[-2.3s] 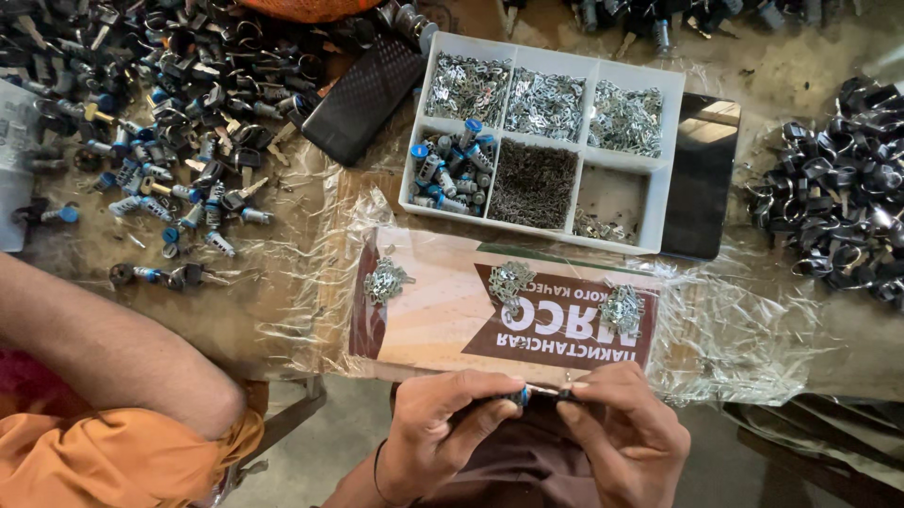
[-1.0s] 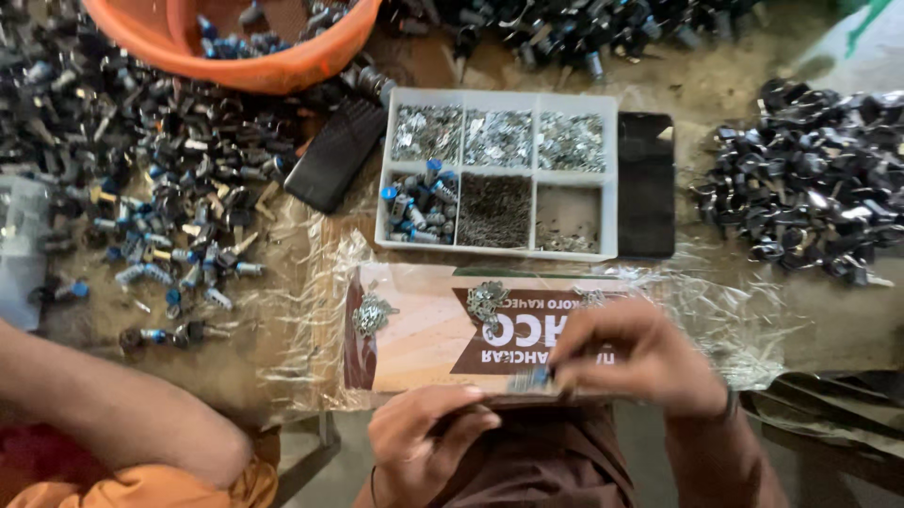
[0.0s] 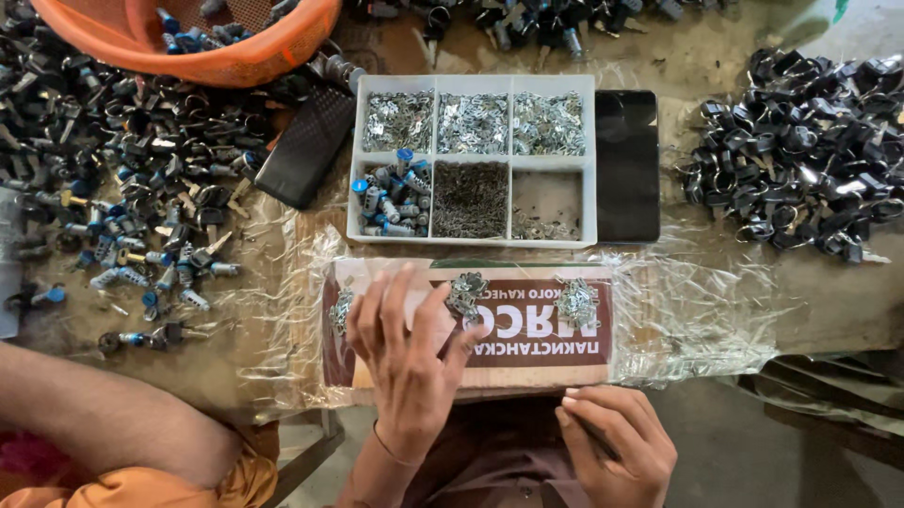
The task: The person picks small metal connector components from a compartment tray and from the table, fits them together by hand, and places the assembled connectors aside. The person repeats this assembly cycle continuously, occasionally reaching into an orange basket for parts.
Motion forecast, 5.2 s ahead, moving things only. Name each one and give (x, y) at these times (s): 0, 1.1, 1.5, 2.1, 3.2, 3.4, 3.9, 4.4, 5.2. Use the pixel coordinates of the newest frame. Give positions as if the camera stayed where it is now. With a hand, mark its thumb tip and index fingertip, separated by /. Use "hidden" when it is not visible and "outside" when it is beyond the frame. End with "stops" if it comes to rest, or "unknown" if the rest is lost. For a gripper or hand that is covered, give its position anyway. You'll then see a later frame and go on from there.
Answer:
blue-capped lock cylinder: hidden hidden hidden hidden hidden hidden hidden (411, 154) (497, 256)
left hand: (493, 324)/(450, 285) (461, 405)/(472, 383) (485, 412)/(499, 394) (489, 431)/(501, 410) (445, 437)/(453, 427) (425, 360)/(426, 349) (416, 220)/(439, 177) (399, 197)/(408, 175) (486, 267)/(469, 226)
right hand: (560, 403)/(572, 397) (529, 413)/(534, 384) (529, 389)/(539, 363) (534, 389)/(545, 368) (528, 423)/(530, 388) (534, 434)/(525, 390) (520, 459)/(509, 408) (531, 433)/(519, 397) (509, 263)/(516, 242)

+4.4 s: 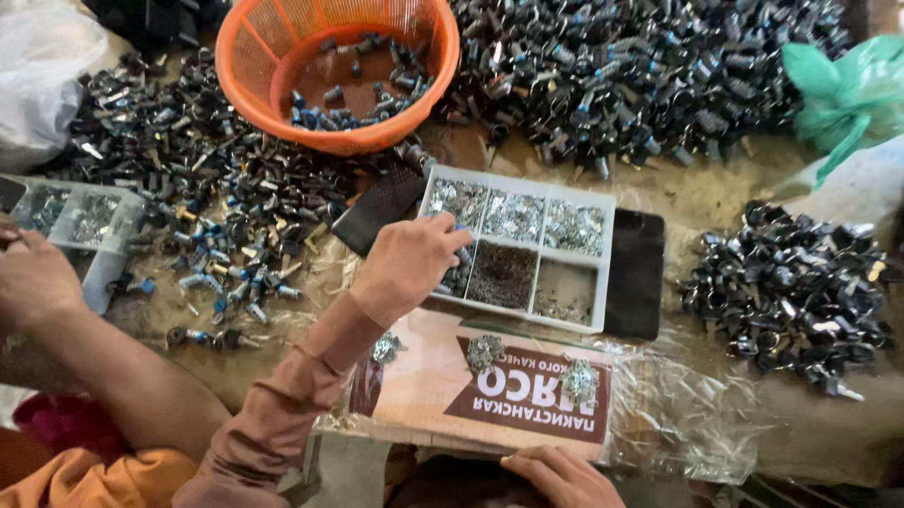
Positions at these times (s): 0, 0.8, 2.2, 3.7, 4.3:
blue-capped lock cylinder: (460, 230) (518, 325) (501, 279) (506, 295) (500, 285)
left hand: (444, 261)/(455, 246) (509, 332)/(502, 296) (499, 302)/(494, 256) stops
right hand: (518, 504)/(512, 466) (525, 334)/(534, 317) (520, 292)/(522, 298) (525, 307)/(529, 306) (530, 303)/(527, 310)

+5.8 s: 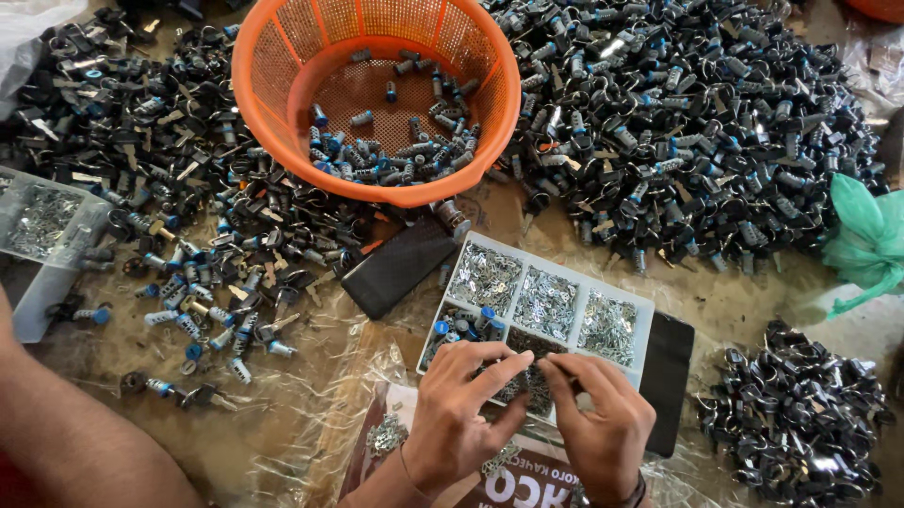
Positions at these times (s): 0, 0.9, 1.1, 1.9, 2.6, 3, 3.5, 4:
blue-capped lock cylinder: (523, 381) (526, 394) stops
left hand: (522, 398)/(525, 355) (524, 408)/(535, 364) (521, 406)/(536, 365) (525, 403)/(539, 368) (524, 404)/(535, 366) (526, 406)/(537, 370) (526, 406)/(541, 371) (522, 403)/(538, 363)
right hand: (549, 369)/(556, 356) (542, 388)/(546, 381) (539, 392)/(540, 384) (542, 389)/(545, 384) (550, 388)/(547, 392) (552, 387)/(550, 392) (542, 388)/(545, 389) (545, 385)/(555, 377)

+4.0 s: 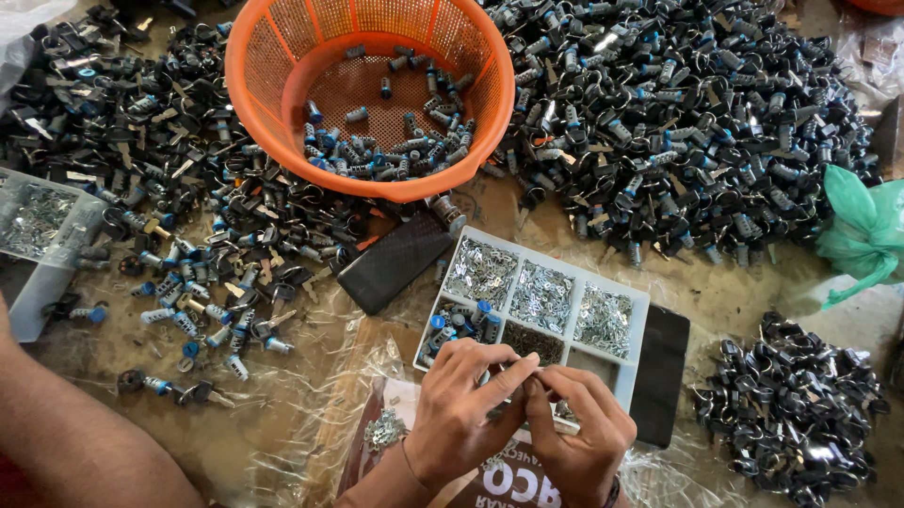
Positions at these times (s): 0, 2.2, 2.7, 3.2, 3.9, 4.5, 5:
blue-capped lock cylinder: (525, 388) hidden hidden (466, 341) outside outside outside
right hand: (543, 378)/(552, 370) (757, 350)/(764, 345) outside (733, 501)/(729, 484) (667, 484)/(686, 467) outside outside/(508, 482)

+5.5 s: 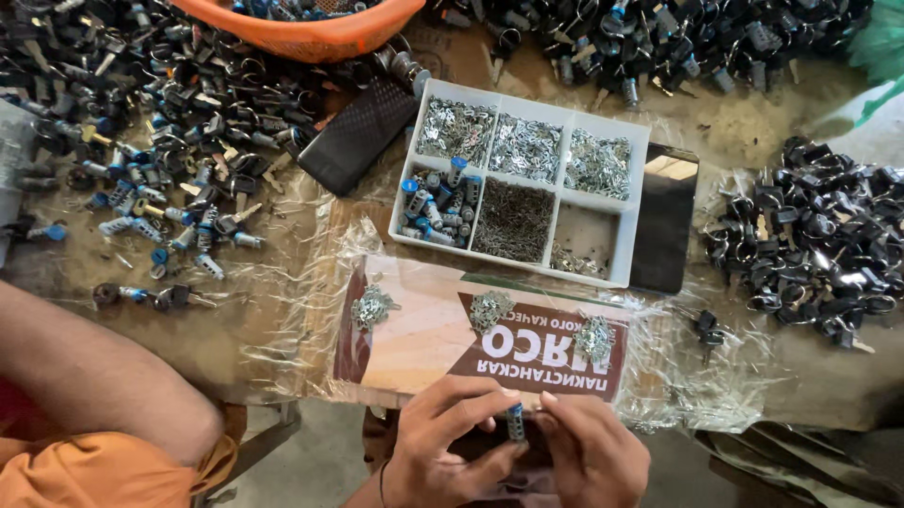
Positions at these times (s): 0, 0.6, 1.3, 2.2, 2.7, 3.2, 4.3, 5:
blue-capped lock cylinder: (516, 421) (527, 430) (483, 402) (491, 408) (524, 432) (535, 434) (480, 413) (530, 433)
left hand: (514, 447)/(507, 398) (522, 450)/(522, 408) (485, 423)/(475, 383) (491, 429)/(486, 389) (518, 449)/(515, 409) (529, 457)/(533, 412) (486, 436)/(480, 391) (523, 460)/(527, 410)
right hand: (551, 414)/(561, 400) (539, 423)/(552, 414) (499, 376)/(529, 321) (507, 418)/(531, 351) (554, 450)/(570, 433) (546, 439)/(558, 428) (501, 448)/(493, 419) (556, 451)/(571, 446)

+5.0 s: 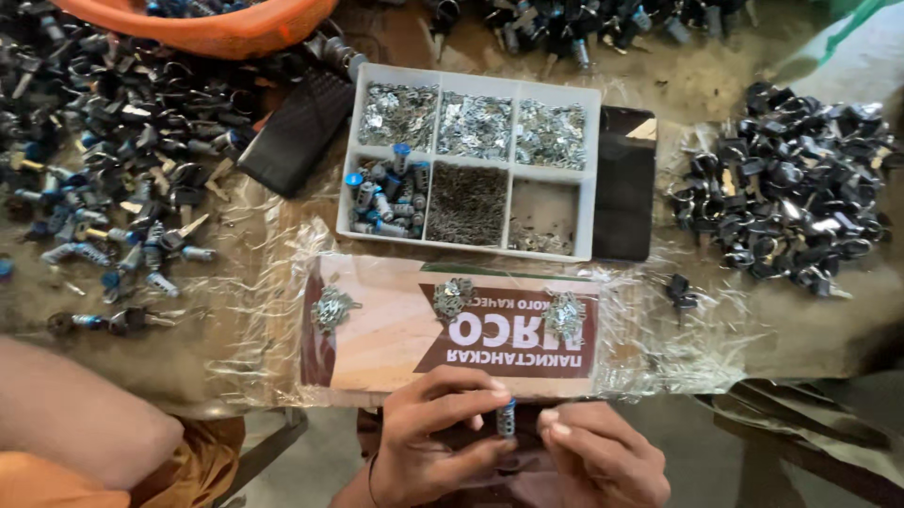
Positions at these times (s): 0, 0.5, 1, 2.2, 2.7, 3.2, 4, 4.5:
blue-capped lock cylinder: (506, 418) (509, 422) (512, 425) (510, 435) (516, 430) (519, 437) (500, 441) (301, 400)
left hand: (501, 444)/(500, 395) (504, 443)/(504, 400) (509, 453)/(508, 407) (509, 457)/(508, 417) (513, 453)/(513, 411) (517, 459)/(519, 416) (490, 462)/(485, 420) (323, 413)/(279, 381)
right hand: (537, 431)/(549, 426) (520, 423)/(536, 421) (517, 426)/(535, 427) (577, 388)/(607, 371) (550, 417)/(564, 408) (530, 446)/(545, 433) (491, 421)/(490, 401) (392, 383)/(403, 314)

